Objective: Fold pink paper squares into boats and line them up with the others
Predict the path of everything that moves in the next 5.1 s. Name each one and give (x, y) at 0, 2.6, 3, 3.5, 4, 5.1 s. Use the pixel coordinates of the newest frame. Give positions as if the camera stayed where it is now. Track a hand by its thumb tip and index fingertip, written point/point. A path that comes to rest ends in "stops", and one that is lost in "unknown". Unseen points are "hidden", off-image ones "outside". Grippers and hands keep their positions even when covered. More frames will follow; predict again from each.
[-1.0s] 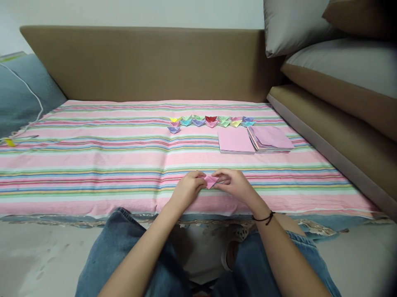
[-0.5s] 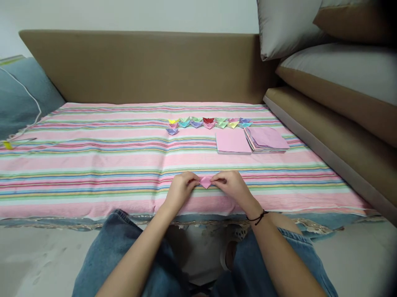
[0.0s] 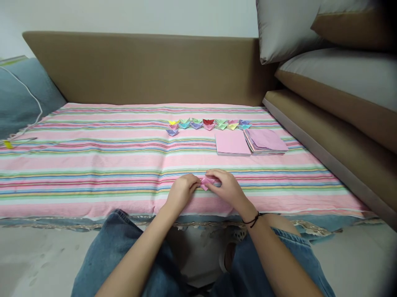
small pink paper boat: (207, 182) (182, 130) stops
left hand: (199, 184)/(202, 186) (198, 182)/(199, 174) (197, 179)/(198, 173) unknown
right hand: (207, 183)/(204, 177) (188, 122)/(188, 124) (201, 137)/(198, 137) (181, 134)/(183, 133) (188, 134)/(185, 138) (186, 128)/(182, 128)

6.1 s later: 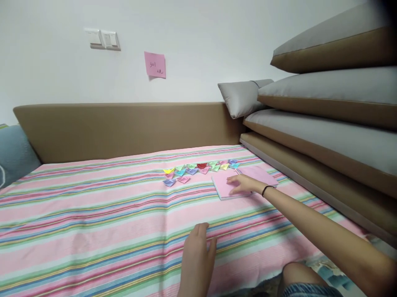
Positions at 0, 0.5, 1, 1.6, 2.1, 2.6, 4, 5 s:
pink paper square: (259, 175) (258, 174) (245, 175) (227, 247) (226, 243) (222, 241) (225, 245) (240, 263)
left hand: (211, 237)/(212, 226) (207, 237)/(209, 226) (205, 237)/(202, 215) (216, 275)/(220, 252) (212, 254)/(206, 262) (204, 248)/(197, 234) (207, 274)/(205, 269) (212, 269)/(218, 266)
right hand: (232, 192)/(228, 181) (258, 191)/(252, 181) (250, 186)/(243, 187) (248, 254)/(231, 247) (240, 241)/(243, 253) (236, 235)/(246, 243) (252, 247)/(247, 248) (253, 256)/(246, 264)

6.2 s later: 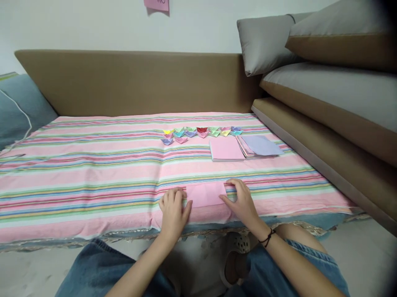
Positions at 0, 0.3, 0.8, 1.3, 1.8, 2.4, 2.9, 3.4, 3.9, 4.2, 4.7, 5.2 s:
pink paper square: (206, 195) (205, 194) (204, 193) (206, 195) (206, 195) (205, 197) (203, 188) (201, 187) stops
left hand: (189, 200)/(188, 198) (202, 213)/(209, 206) (204, 219)/(207, 205) (196, 218)/(198, 207) (193, 208)/(187, 198) (185, 203)/(194, 204) (185, 196)/(185, 199) (184, 194)/(183, 198) (199, 209)/(204, 199) (205, 211)/(204, 198) (191, 206)/(192, 203) (188, 199)/(187, 197)
right hand: (223, 193)/(226, 185) (213, 202)/(213, 194) (210, 204)/(211, 192) (224, 200)/(225, 185) (223, 197)/(224, 176) (225, 201)/(221, 208) (218, 191)/(222, 196) (218, 190)/(221, 191) (211, 193)/(211, 188) (207, 194)/(210, 186) (219, 191)/(217, 187) (216, 193)/(213, 194)

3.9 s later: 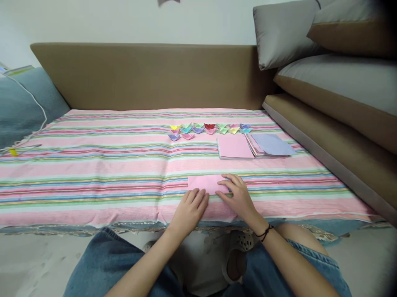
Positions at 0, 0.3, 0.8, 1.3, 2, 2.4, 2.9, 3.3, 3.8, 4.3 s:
pink paper square: (207, 184) (206, 184) (207, 184) (206, 184) (198, 189) (198, 188) (197, 188) (197, 189) (200, 188) (200, 187)
left hand: (205, 205)/(210, 196) (211, 208)/(210, 195) (198, 202)/(198, 199) (194, 195)/(193, 193) (200, 202)/(201, 202) (196, 196)/(196, 191) (195, 197)/(195, 193) (195, 197)/(195, 192) (194, 197)/(202, 184) (192, 199)/(207, 187)
right hand: (218, 190)/(218, 185) (213, 191)/(216, 183) (226, 189)/(224, 184) (223, 190)/(219, 192) (218, 201)/(214, 201) (215, 195)/(217, 198) (214, 192)/(219, 198) (214, 192)/(220, 197) (209, 195)/(221, 193) (212, 193)/(223, 191)

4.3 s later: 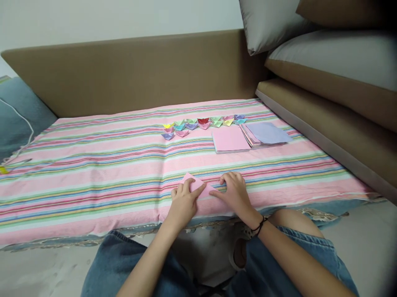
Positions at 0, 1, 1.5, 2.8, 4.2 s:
pink paper square: (198, 185) (196, 189) (193, 187) (199, 189) (200, 194)
left hand: (191, 198)/(206, 184) (210, 211)/(208, 197) (199, 202)/(194, 196) (197, 192)/(193, 184) (198, 202)/(204, 190)
right hand: (211, 190)/(222, 186) (214, 200)/(207, 198) (211, 195)/(211, 198) (208, 202)/(202, 188) (209, 188)/(215, 188)

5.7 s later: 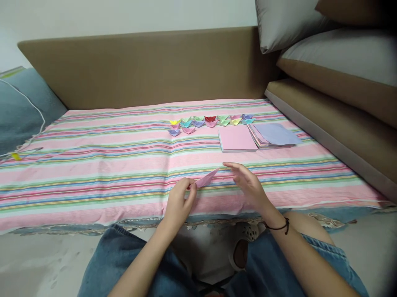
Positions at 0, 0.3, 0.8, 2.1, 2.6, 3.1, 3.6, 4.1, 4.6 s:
pink paper square: (205, 180) (211, 187) (211, 181) (221, 172) (223, 181) (228, 185) (216, 171) (214, 174) (211, 181)
left hand: (195, 185)/(198, 190) (203, 181)/(202, 186) (199, 176)/(194, 175) (217, 185)/(221, 175) (211, 183)/(211, 177) (214, 186)/(215, 183) (202, 175)/(203, 176) (214, 183)/(209, 177) (217, 188)/(212, 182)
right hand: (230, 176)/(225, 166) (216, 185)/(215, 184) (216, 179)/(217, 182) (219, 178)/(216, 175) (218, 183)/(217, 172) (219, 178)/(216, 178) (224, 174)/(214, 180) (215, 183)/(213, 183) (216, 184)/(216, 176)

